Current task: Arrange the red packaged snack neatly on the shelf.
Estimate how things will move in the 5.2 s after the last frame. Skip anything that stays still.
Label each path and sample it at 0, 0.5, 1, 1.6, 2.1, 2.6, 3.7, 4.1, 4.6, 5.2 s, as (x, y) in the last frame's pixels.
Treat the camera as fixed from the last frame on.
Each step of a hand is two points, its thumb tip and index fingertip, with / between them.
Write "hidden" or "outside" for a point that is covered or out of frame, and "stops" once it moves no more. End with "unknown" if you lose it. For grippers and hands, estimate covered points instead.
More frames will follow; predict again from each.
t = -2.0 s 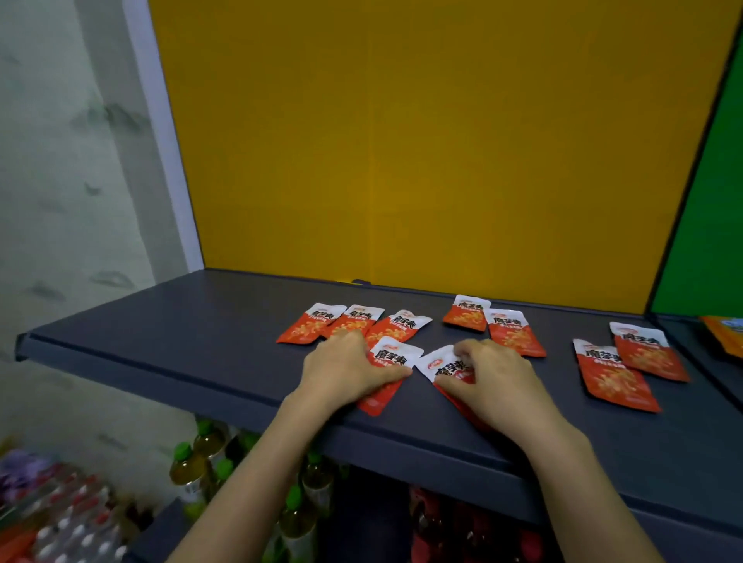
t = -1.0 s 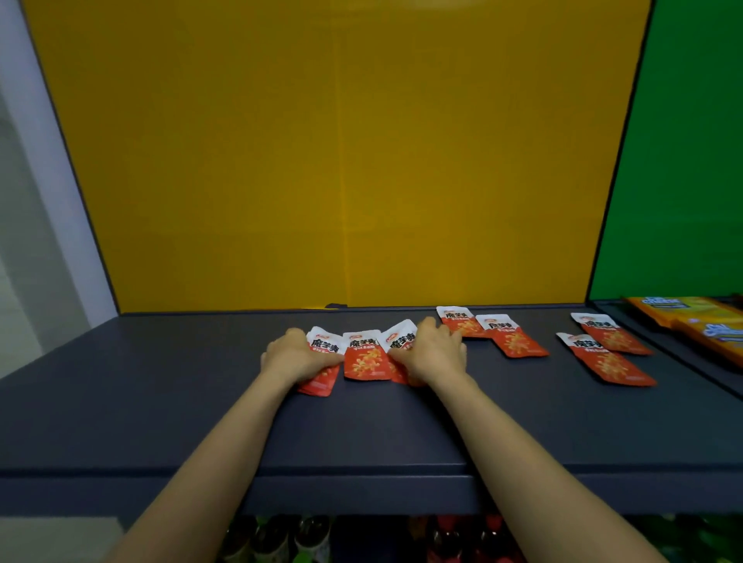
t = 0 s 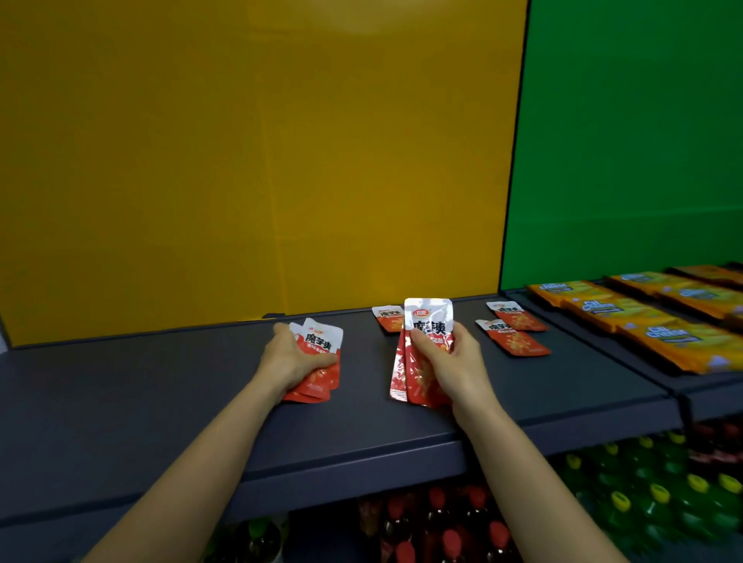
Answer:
red and white snack packet: (316, 362) (486, 346) outside outside outside outside outside outside outside outside
red and white snack packet: (430, 351) (737, 397) outside outside outside outside outside outside outside outside
red and white snack packet: (302, 396) (520, 400) outside outside outside outside outside outside outside outside
red and white snack packet: (332, 354) (525, 338) outside outside outside outside hidden hidden hidden hidden
red and white snack packet: (399, 366) (679, 395) outside outside outside outside outside outside outside outside
left hand: (338, 356)/(298, 336) (497, 315)/(485, 304) outside outside outside outside outside outside outside outside
right hand: (409, 330)/(417, 325) (710, 360)/(697, 351) outside outside outside outside outside outside outside outside

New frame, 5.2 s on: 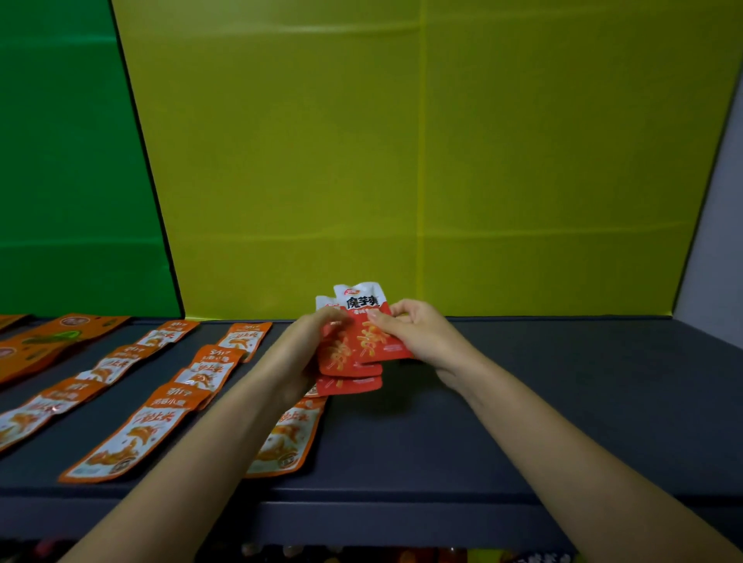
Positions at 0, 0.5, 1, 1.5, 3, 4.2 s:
red and white snack packet: (337, 346) (331, 324) (336, 336) (384, 363) (416, 432) (416, 432)
red and white snack packet: (349, 384) (335, 367) (340, 380) (363, 415) (355, 365) (531, 313)
red and white snack packet: hidden (358, 313) (362, 323) hidden (382, 327) (535, 373)
red and white snack packet: (374, 325) (422, 364) (418, 371) stops
left hand: (355, 315)/(364, 326) (336, 311)/(338, 319) (343, 322)/(342, 327) (394, 349)/(390, 344) (367, 340)/(370, 337) (519, 366)/(489, 357)
right hand: (363, 312)/(377, 320) (426, 339)/(437, 360) (424, 351)/(445, 367) (389, 337)/(405, 377) (422, 378)/(439, 384) (522, 304)/(528, 312)

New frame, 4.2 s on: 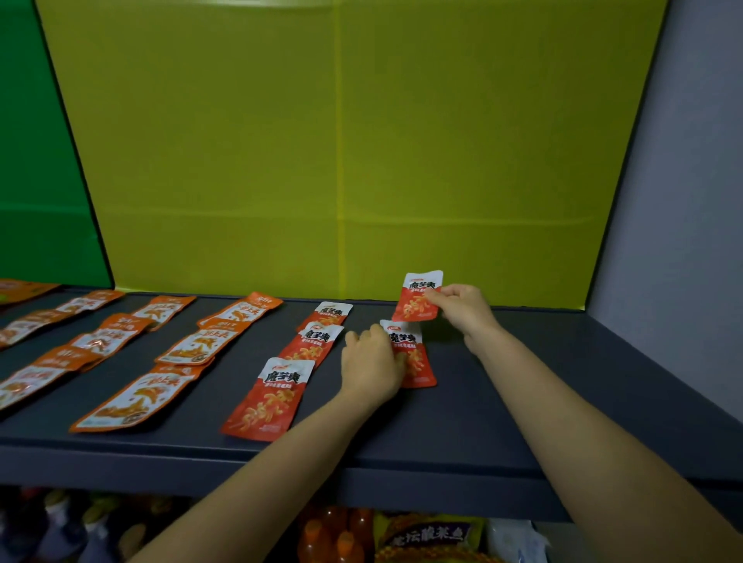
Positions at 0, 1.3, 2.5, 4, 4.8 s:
red and white snack packet: (418, 297) (387, 321) hidden hidden hidden
red and white snack packet: (409, 354) (397, 337) hidden hidden hidden
left hand: (401, 347)/(380, 338) (147, 342)/(153, 343) outside outside outside
right hand: (422, 289)/(427, 297) (287, 310)/(282, 309) outside outside outside

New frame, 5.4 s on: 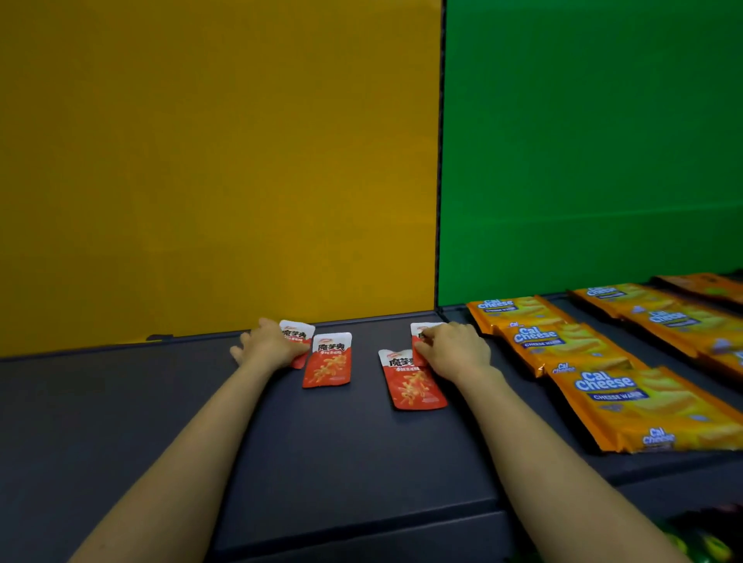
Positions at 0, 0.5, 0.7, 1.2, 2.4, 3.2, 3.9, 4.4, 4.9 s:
red and white snack packet: (296, 342) (301, 313) (336, 347) (341, 351) outside outside outside outside outside
red and white snack packet: (329, 360) (329, 360) (330, 367) (334, 384) hidden outside outside outside outside
red and white snack packet: (411, 380) (411, 380) (411, 380) (390, 379) outside outside outside outside outside
red and white snack packet: (425, 337) (433, 331) (414, 338) (401, 370) outside outside outside outside outside
left hand: (308, 343)/(270, 333) (321, 314)/(315, 309) (348, 346)/(317, 340) (359, 358)/(325, 349) outside outside outside outside outside
right hand: (417, 336)/(426, 329) (437, 332)/(445, 310) (420, 341)/(426, 318) (390, 364)/(425, 355) outside outside outside outside outside

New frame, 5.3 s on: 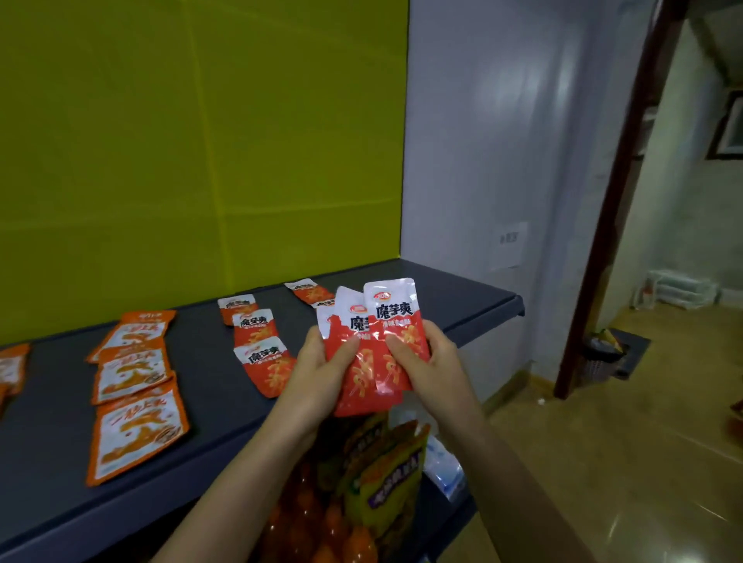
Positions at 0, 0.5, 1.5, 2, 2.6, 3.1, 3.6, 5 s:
red and white snack packet: (344, 325) (258, 305) (303, 286) (364, 266) (354, 269) (394, 272) (400, 258) (386, 290)
red and white snack packet: (326, 325) (228, 313) (278, 293) (338, 270) (321, 280) (370, 285) (413, 313) (407, 318)
red and white snack packet: (366, 354) (289, 321) (331, 301) (381, 259) (369, 276) stops
red and white snack packet: (396, 331) (370, 319) (373, 327) stops
left hand: (356, 329)/(352, 318) (281, 300)/(278, 301) (323, 282)/(317, 278) (362, 250)/(373, 254) (345, 262)/(356, 267) (395, 262)/(399, 262) (422, 284)/(416, 298) (389, 276)/(361, 279)
right hand: (387, 329)/(392, 321) (371, 313)/(367, 316) (373, 285)/(370, 283) (382, 254)/(385, 256) (374, 270)/(379, 265) (392, 261)/(395, 266) (408, 245)/(396, 245) (396, 274)/(387, 273)

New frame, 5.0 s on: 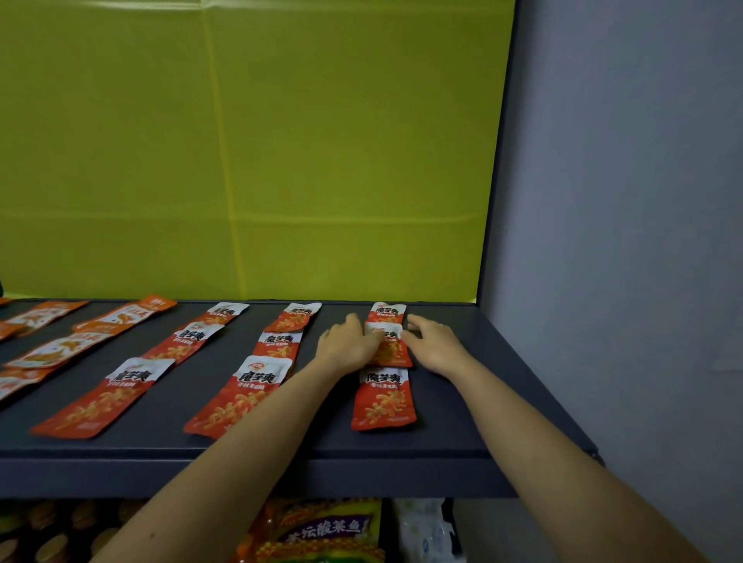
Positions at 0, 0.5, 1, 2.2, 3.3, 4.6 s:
red and white snack packet: (104, 397) (104, 397) (104, 397) (104, 397) (104, 397) (120, 401)
left hand: (381, 328)/(355, 321) (374, 324)/(362, 319) (368, 356)/(365, 346) (236, 361)/(243, 355) (243, 373)/(257, 357) (120, 357)/(145, 337)
right hand: (400, 328)/(402, 322) (397, 326)/(403, 315) (403, 359)/(398, 333) (265, 366)/(287, 352) (273, 366)/(289, 350) (139, 357)/(176, 330)

